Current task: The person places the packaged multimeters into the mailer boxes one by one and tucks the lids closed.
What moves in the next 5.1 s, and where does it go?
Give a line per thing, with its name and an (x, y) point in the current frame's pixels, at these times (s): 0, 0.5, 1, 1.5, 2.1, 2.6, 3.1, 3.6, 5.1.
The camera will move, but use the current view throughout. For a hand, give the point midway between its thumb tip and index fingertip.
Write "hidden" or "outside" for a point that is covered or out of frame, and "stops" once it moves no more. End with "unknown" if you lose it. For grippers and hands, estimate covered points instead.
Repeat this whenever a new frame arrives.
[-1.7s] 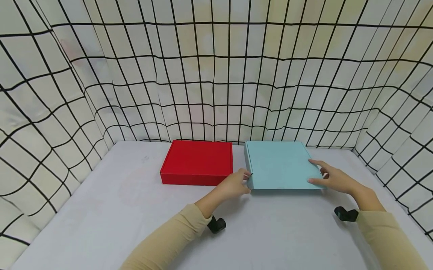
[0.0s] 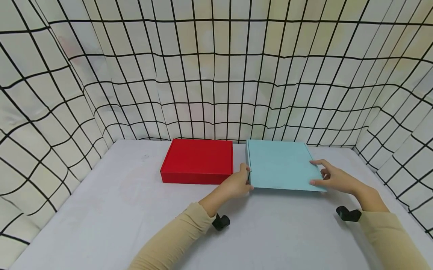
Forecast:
left hand: (243, 178) (243, 176) (253, 169) unknown
right hand: (301, 171) (302, 174) (299, 169) (296, 174) (294, 173) (293, 172) (293, 171) (293, 171) (287, 169)

